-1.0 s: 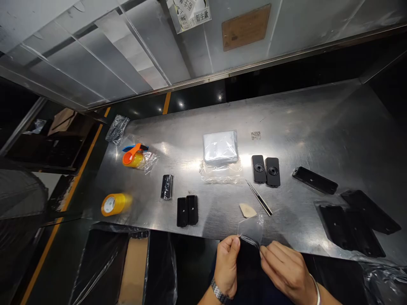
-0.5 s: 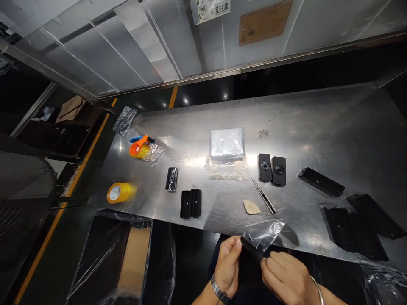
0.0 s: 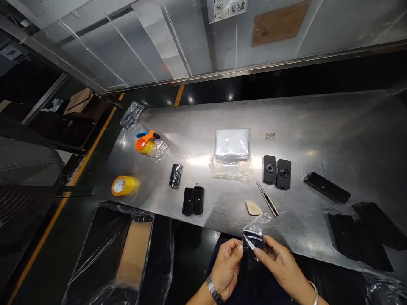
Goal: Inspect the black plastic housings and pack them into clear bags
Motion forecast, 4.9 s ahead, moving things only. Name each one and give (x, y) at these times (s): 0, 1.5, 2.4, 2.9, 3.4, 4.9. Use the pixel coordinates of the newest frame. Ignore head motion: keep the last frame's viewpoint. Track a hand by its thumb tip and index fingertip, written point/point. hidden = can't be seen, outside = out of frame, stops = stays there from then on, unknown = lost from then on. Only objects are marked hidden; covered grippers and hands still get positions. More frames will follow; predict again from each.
black plastic housing: (253, 249) (238, 251) (234, 244) (224, 227) (257, 228) outside
clear plastic bag: (254, 241) (238, 248) (234, 244) (223, 225) (257, 228) outside
left hand: (243, 245)/(247, 248) (226, 229)/(235, 234) (220, 215)/(228, 222) (222, 208)/(224, 219) (257, 216)/(258, 222) outside

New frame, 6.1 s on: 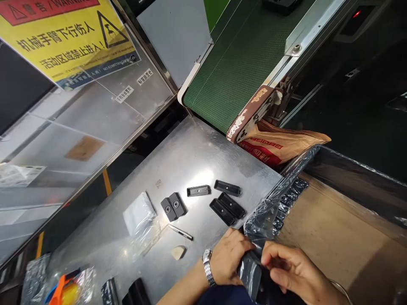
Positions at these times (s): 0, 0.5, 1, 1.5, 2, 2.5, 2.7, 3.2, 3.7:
black plastic housing: (256, 275) (250, 291) (230, 295) (224, 302) outside outside outside outside (258, 283)
clear plastic bag: (252, 274) (247, 292) (228, 295) (222, 303) outside outside outside outside (255, 280)
left hand: (260, 292)/(258, 250) outside/(256, 276) outside/(243, 288) outside/(232, 299) outside/(230, 293) outside outside outside (259, 273)/(261, 287)
right hand: (267, 265)/(263, 265) (261, 283)/(265, 293) (247, 304)/(250, 292) (236, 286)/(241, 298) unknown

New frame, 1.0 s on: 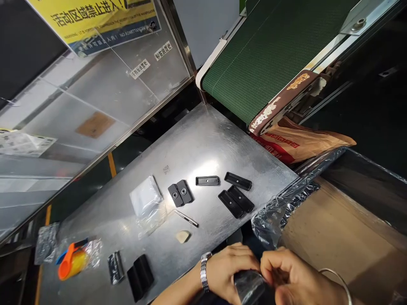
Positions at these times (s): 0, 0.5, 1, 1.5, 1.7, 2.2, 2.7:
black plastic housing: (253, 288) (243, 293) (237, 297) outside outside (260, 301) (277, 279)
clear plastic bag: (251, 288) (241, 294) (236, 296) outside outside (260, 301) (274, 276)
left hand: outside/(263, 282) outside/(250, 291) outside/(244, 284) (232, 304)/(251, 297) outside outside (279, 269)/(275, 281)
right hand: (282, 303)/(274, 288) (256, 279)/(261, 292) unknown

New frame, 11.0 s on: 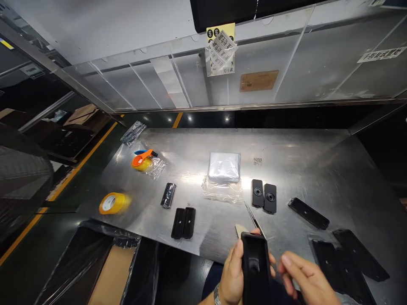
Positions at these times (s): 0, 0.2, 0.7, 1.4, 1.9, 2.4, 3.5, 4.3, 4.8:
black plastic housing: (255, 269) (261, 277) (266, 278) (268, 282) (260, 291) (252, 281) (246, 276) (247, 278) (250, 281)
left hand: (239, 236)/(261, 233) (244, 246)/(265, 239) (259, 281)/(275, 262) (259, 281)/(274, 263) (245, 249)/(266, 245) (235, 244)/(244, 233) (231, 237)/(243, 231) (231, 242)/(242, 231) (231, 244)/(240, 232)
right hand: (281, 253)/(277, 270) (280, 248)/(273, 248) (271, 275)/(267, 269) (271, 275)/(268, 271) (269, 255)/(260, 253) (271, 252)/(266, 251) (265, 293)/(256, 259) (255, 301)/(239, 289) (241, 269)/(245, 229)

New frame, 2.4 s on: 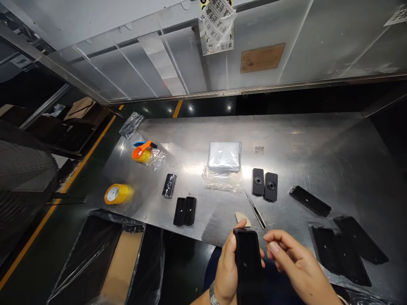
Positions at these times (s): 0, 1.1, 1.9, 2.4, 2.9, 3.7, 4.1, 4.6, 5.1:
black plastic housing: (248, 267) (242, 262) (244, 264) (247, 267) (245, 269) (232, 245) (238, 249) (233, 248) (237, 248)
left hand: (232, 233)/(242, 222) (229, 225)/(241, 219) (228, 231)/(240, 220) (229, 232)/(238, 220) (231, 231)/(242, 224) (219, 214)/(228, 203) (221, 218)/(229, 206) (221, 215)/(238, 218) (218, 218)/(225, 206)
right hand: (268, 240)/(263, 239) (261, 278)/(252, 247) (250, 287)/(234, 276) (238, 256)/(242, 218) (238, 240)/(235, 220) (262, 271)/(254, 244) (238, 259)/(242, 215) (243, 234)/(234, 228) (240, 263)/(238, 223)

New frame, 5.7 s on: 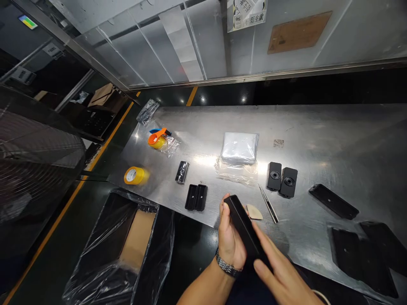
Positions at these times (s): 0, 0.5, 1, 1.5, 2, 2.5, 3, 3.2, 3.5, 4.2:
black plastic housing: (245, 230) (249, 241) (254, 246) (248, 236) (248, 234) (251, 239) (254, 241) (253, 249) (260, 257) (239, 245)
left hand: (227, 203)/(231, 197) (225, 207)/(234, 206) (222, 210)/(240, 205) (218, 203)/(241, 209) (227, 207)/(237, 206) (237, 215)/(233, 206) (250, 237)/(245, 214) (273, 267)/(260, 232) (267, 266)/(270, 246) (217, 204)/(245, 213)
right hand: (252, 254)/(250, 221) (261, 253)/(255, 236) (268, 250)/(265, 266) (264, 242)/(252, 239) (260, 245)/(248, 229) (256, 238)/(247, 216) (264, 219)/(252, 228) (268, 268)/(256, 215) (254, 246)/(244, 222) (257, 218)/(246, 210)

